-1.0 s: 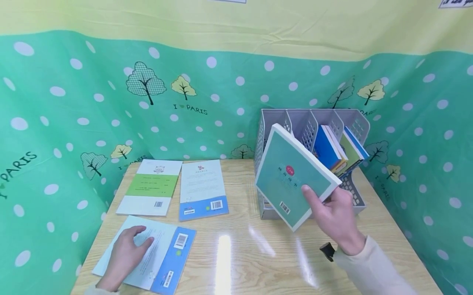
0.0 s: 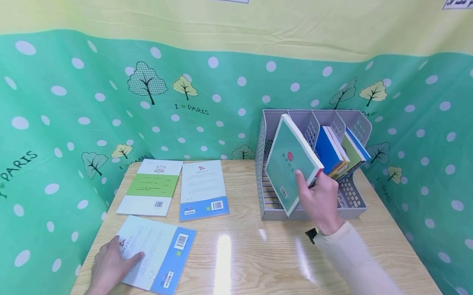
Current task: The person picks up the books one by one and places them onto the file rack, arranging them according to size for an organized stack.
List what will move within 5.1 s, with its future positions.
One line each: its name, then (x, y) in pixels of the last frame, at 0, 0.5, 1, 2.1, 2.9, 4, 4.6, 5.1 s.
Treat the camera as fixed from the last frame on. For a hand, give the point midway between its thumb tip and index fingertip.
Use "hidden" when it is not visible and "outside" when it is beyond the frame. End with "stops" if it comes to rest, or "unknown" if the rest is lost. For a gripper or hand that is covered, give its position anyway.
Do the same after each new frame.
teal green book with red logo: (290, 165) (286, 160) (280, 155) (273, 148) (270, 148) (267, 148) (268, 150) (269, 153)
left hand: (124, 248) (119, 255) (116, 259) (115, 260) (116, 259) (114, 257) (113, 251) (107, 246)
right hand: (298, 166) (292, 161) (284, 156) (271, 153) (266, 154) (263, 156) (264, 165) (267, 171)

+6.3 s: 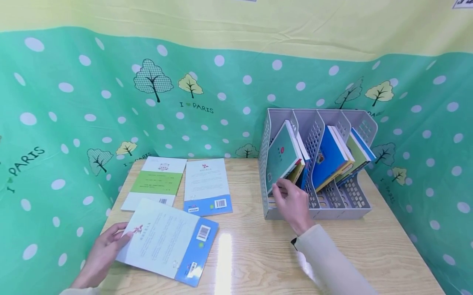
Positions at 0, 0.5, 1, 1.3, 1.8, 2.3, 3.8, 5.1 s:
pale blue book with blue band: (166, 242) (176, 239) (190, 234) (199, 232) (210, 227) (216, 222) (223, 221) (222, 211)
left hand: (126, 230) (136, 224) (150, 220) (160, 218) (175, 213) (187, 211) (207, 212) (187, 191)
right hand: (273, 185) (269, 191) (257, 193) (249, 196) (238, 205) (232, 208) (229, 226) (233, 220)

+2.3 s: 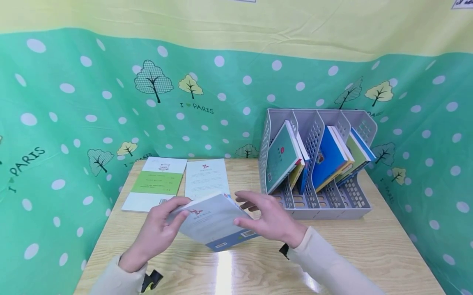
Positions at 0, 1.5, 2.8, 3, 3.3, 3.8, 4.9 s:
pale blue book with blue band: (216, 222) (223, 221) (221, 211) (225, 207) (237, 201) (256, 191) (296, 181)
left hand: (188, 211) (207, 212) (187, 192) (183, 190) (182, 191) (184, 197) (177, 202)
right hand: (232, 208) (229, 226) (233, 220) (237, 215) (246, 209) (262, 198) (303, 185)

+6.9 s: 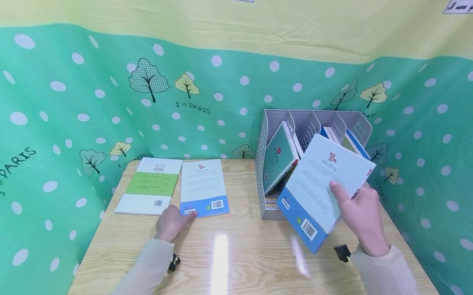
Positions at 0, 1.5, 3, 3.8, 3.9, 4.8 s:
pale blue book with blue band: (324, 191) (302, 178) (287, 159) (283, 151) (283, 151) (278, 148)
right hand: (333, 179) (305, 169) (288, 158) (280, 155) (279, 156) (275, 154)

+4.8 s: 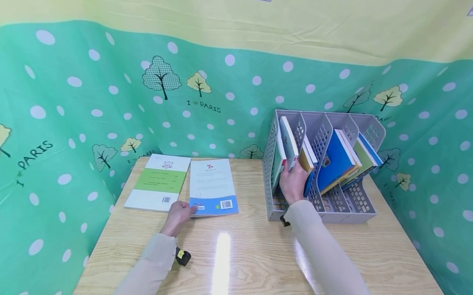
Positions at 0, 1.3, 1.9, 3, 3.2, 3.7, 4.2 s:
pale blue book with blue band: (214, 187) (213, 187) (213, 187) (215, 190) (216, 190) (219, 191) (223, 193)
right hand: (285, 156) (281, 160) (282, 173) (285, 187) (281, 190) (276, 194) (271, 191)

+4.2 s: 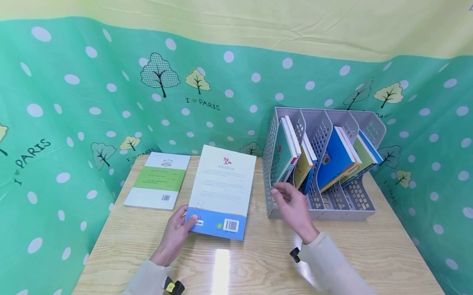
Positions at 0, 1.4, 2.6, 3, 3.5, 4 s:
pale blue book with blue band: (222, 191) (238, 202) (241, 202) (243, 202) (249, 200) (259, 195)
left hand: (193, 214) (204, 216) (206, 215) (208, 215) (205, 214) (193, 209)
right hand: (270, 189) (260, 186) (252, 196) (251, 198) (255, 198) (266, 193)

